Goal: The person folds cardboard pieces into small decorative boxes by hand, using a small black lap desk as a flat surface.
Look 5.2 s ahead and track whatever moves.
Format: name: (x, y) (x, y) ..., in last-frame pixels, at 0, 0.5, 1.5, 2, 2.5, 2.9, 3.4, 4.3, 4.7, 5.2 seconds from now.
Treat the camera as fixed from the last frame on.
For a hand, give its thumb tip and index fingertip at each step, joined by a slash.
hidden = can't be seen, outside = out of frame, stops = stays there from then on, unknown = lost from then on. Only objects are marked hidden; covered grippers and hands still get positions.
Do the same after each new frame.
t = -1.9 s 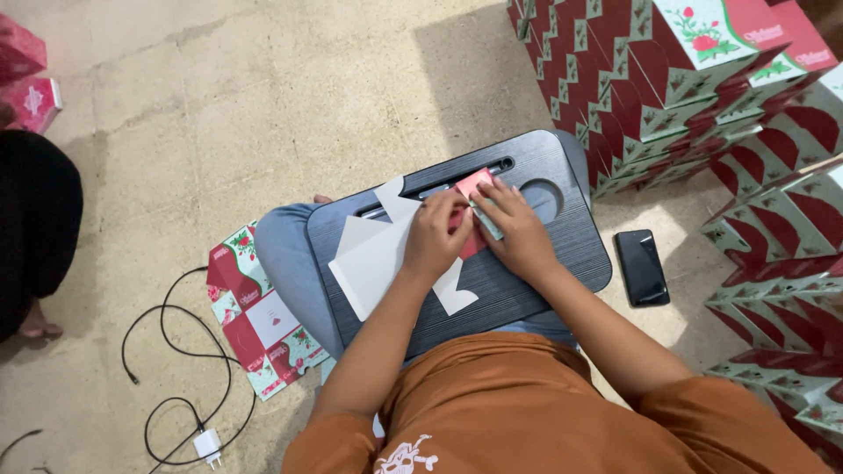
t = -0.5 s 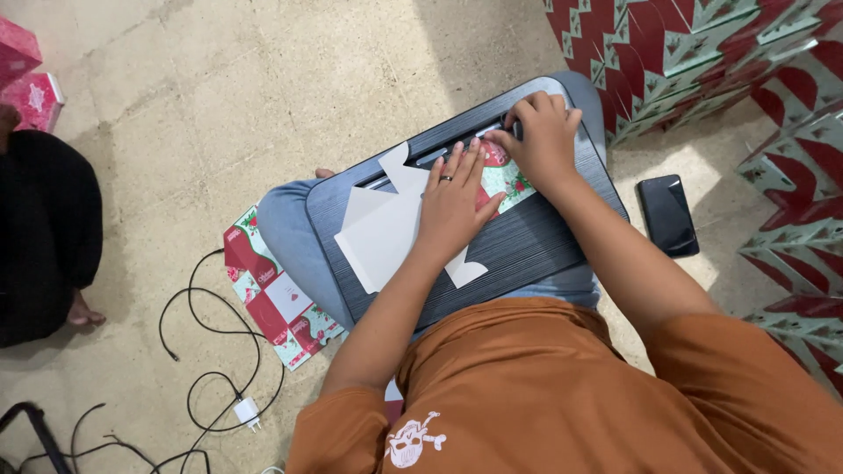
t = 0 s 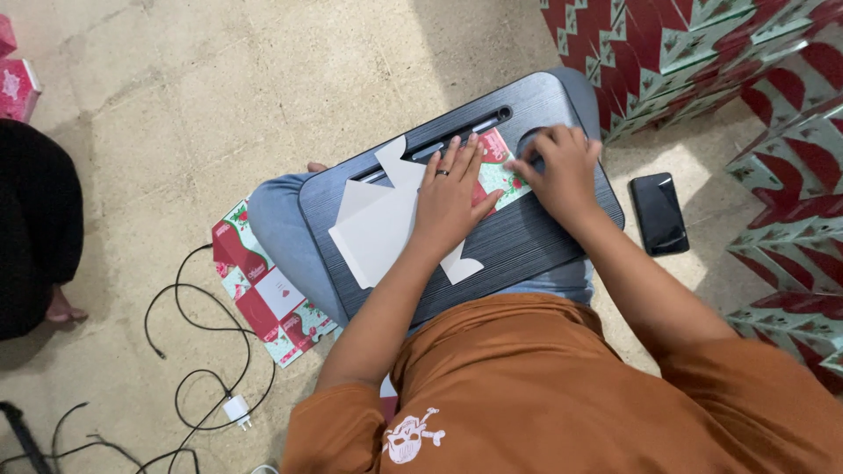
red and mint floral cardboard box: (427, 208) (426, 209) (426, 208) (434, 209) (447, 214) (467, 176) (459, 181) stops
left hand: (502, 192)/(481, 144) (502, 192)/(480, 145) (503, 189)/(481, 144) (476, 170)/(453, 121) (430, 169)/(415, 140) (458, 169)/(454, 166) (456, 169)/(464, 141) (451, 166)/(466, 143) (466, 186)/(465, 154) (458, 183)/(461, 142)
right hand: (512, 165)/(529, 162) (513, 174)/(529, 169) (492, 133)/(511, 128) (506, 195)/(529, 146) (519, 194)/(538, 155) (539, 153)/(560, 130) (513, 253)/(502, 195) (479, 189)/(489, 156) (465, 206)/(489, 156) (467, 203)/(489, 158)

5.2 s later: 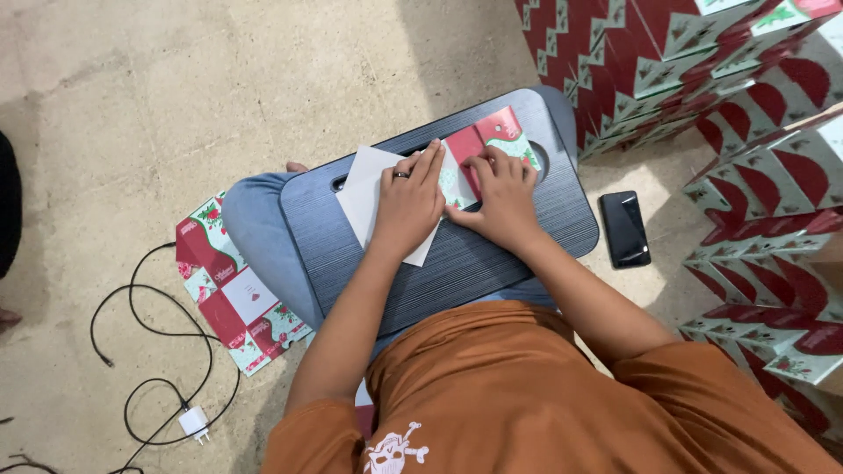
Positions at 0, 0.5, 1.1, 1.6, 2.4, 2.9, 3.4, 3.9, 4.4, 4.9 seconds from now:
red and mint floral cardboard box: (437, 183) (434, 180) (434, 183) (451, 177) (423, 194) (417, 209) (436, 230) (417, 219) (404, 221) (401, 225)
left hand: (436, 188)/(441, 148) (433, 184)/(444, 147) (411, 198)/(410, 169) (388, 191)/(369, 151) (443, 261)/(441, 247) (464, 234)/(468, 224) (466, 240)/(473, 223) (444, 229)/(436, 202) (442, 190)/(426, 147) (457, 246)/(449, 177)
right hand: (444, 208)/(467, 165) (440, 211)/(462, 168) (458, 205)/(464, 169) (481, 222)/(479, 191) (456, 162)/(427, 150) (439, 177)/(418, 188) (518, 132)/(521, 126) (516, 197)/(518, 171) (486, 162)/(472, 145) (476, 147)/(465, 145)

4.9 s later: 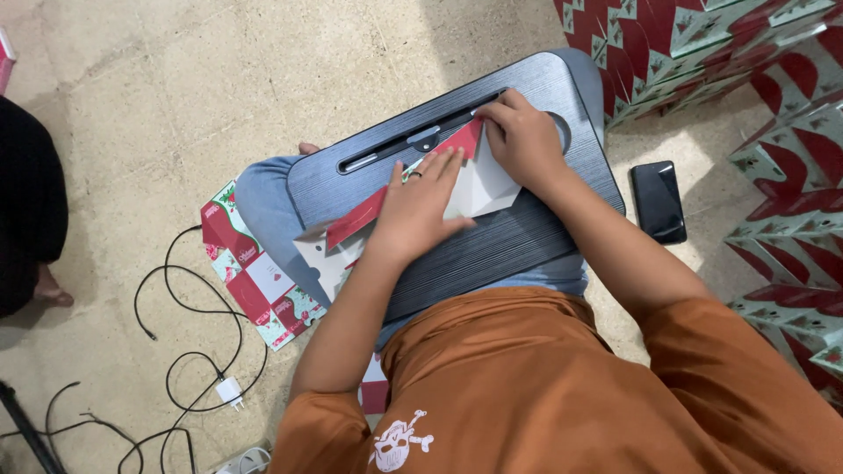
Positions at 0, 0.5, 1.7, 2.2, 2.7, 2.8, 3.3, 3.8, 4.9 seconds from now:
left hand: (469, 226)/(460, 152) (483, 199)/(450, 159) (490, 207)/(484, 194) (481, 188)/(469, 149) (474, 190)/(469, 153) (475, 194)/(469, 152) (470, 205)/(465, 143) (476, 200)/(466, 143) (478, 203)/(460, 148)
right hand: (490, 118)/(479, 117) (507, 157)/(489, 146) (499, 172)/(489, 149) (499, 153)/(489, 130) (488, 203)/(497, 163) (477, 209)/(497, 159) (509, 165)/(507, 142) (475, 135)/(458, 120) (498, 137)/(482, 121)

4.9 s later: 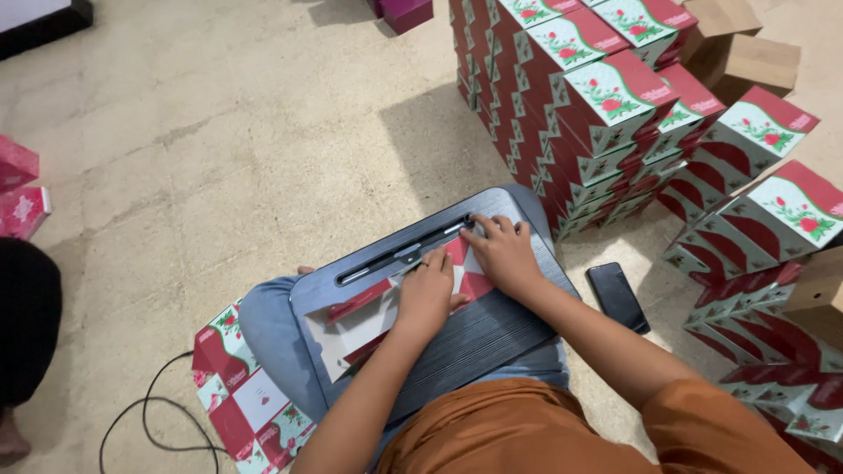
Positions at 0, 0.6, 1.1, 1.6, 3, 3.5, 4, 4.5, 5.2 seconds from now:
red and mint floral cardboard box: (402, 299) (393, 309) (388, 318) (393, 313) (413, 271) (386, 257) (398, 255) (397, 249) (385, 247)
left hand: (467, 301)/(448, 256) (465, 312)/(446, 267) (458, 314)/(444, 268) (465, 315)/(446, 268) (388, 243)/(378, 228) (347, 236)/(343, 224) (322, 257)/(315, 236) (391, 295)/(394, 272) (394, 280)/(400, 271)
right hand: (478, 246)/(463, 234) (476, 255)/(458, 250) (464, 273)/(445, 263) (478, 265)/(462, 250) (420, 221)/(419, 203) (406, 241)/(410, 197) (408, 233)/(416, 227) (431, 209)/(433, 221) (395, 247)/(395, 244)

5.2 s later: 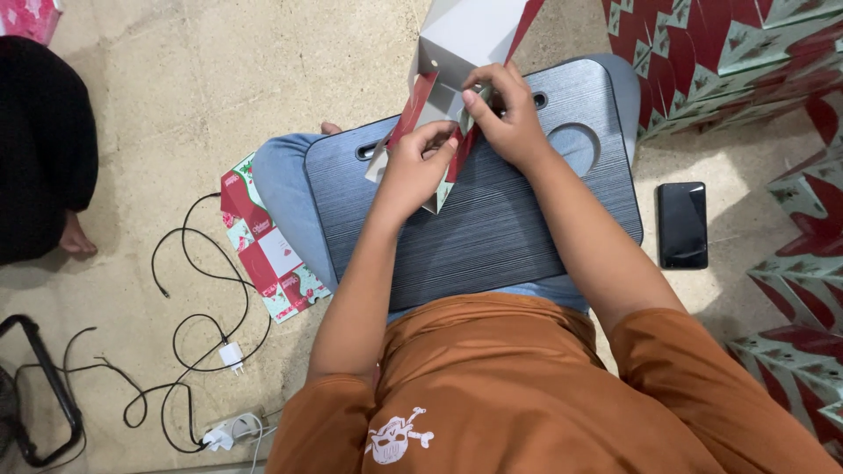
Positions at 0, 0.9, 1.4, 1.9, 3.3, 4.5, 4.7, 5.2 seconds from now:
red and mint floral cardboard box: (452, 92) (461, 74) (469, 62) (456, 80) (456, 65) (454, 58) (421, 60) (437, 67)
left hand: (455, 139)/(463, 129) (431, 194)/(449, 154) (456, 158)/(455, 157) (432, 148)/(426, 137) (446, 126)/(446, 105) (436, 121)/(401, 68) (454, 105)/(395, 84) (496, 156)/(494, 145)
right hand: (466, 94)/(465, 90) (473, 92)/(466, 83) (478, 86)/(467, 82) (472, 89)/(470, 89) (458, 98)/(462, 104) (526, 45)/(520, 18) (457, 165)/(453, 106) (512, 120)/(499, 104)

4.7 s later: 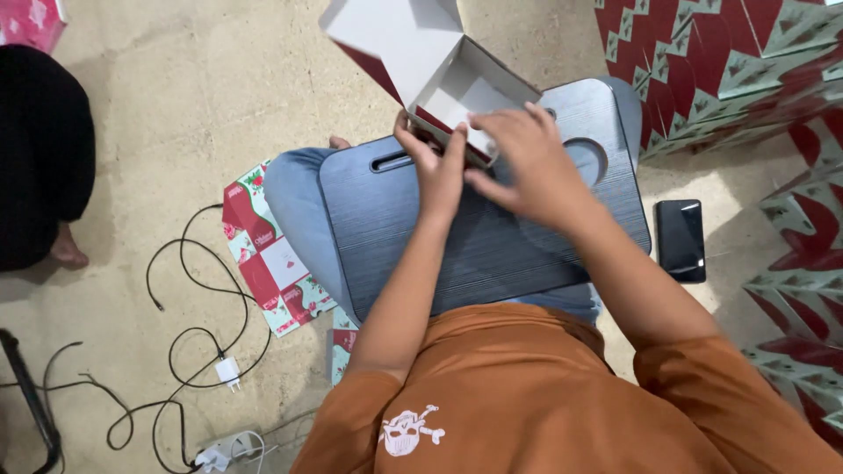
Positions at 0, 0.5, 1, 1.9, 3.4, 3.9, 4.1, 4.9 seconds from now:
red and mint floral cardboard box: (437, 79) (455, 85) (457, 131) (457, 136) (460, 126) (461, 98) (473, 111) (497, 28)
left hand: (467, 122)/(409, 100) (513, 170)/(513, 159) (492, 174)/(499, 155) (477, 170)/(481, 169) (433, 188)/(438, 187) (435, 115)/(420, 83) (438, 123)/(439, 95) (460, 93)/(389, 42)
right hand: (470, 178)/(469, 123) (523, 137)/(512, 122) (538, 141)/(542, 133) (521, 165)/(511, 149) (513, 163)/(510, 95) (487, 129)/(492, 82) (487, 118)/(491, 74) (525, 35)/outside

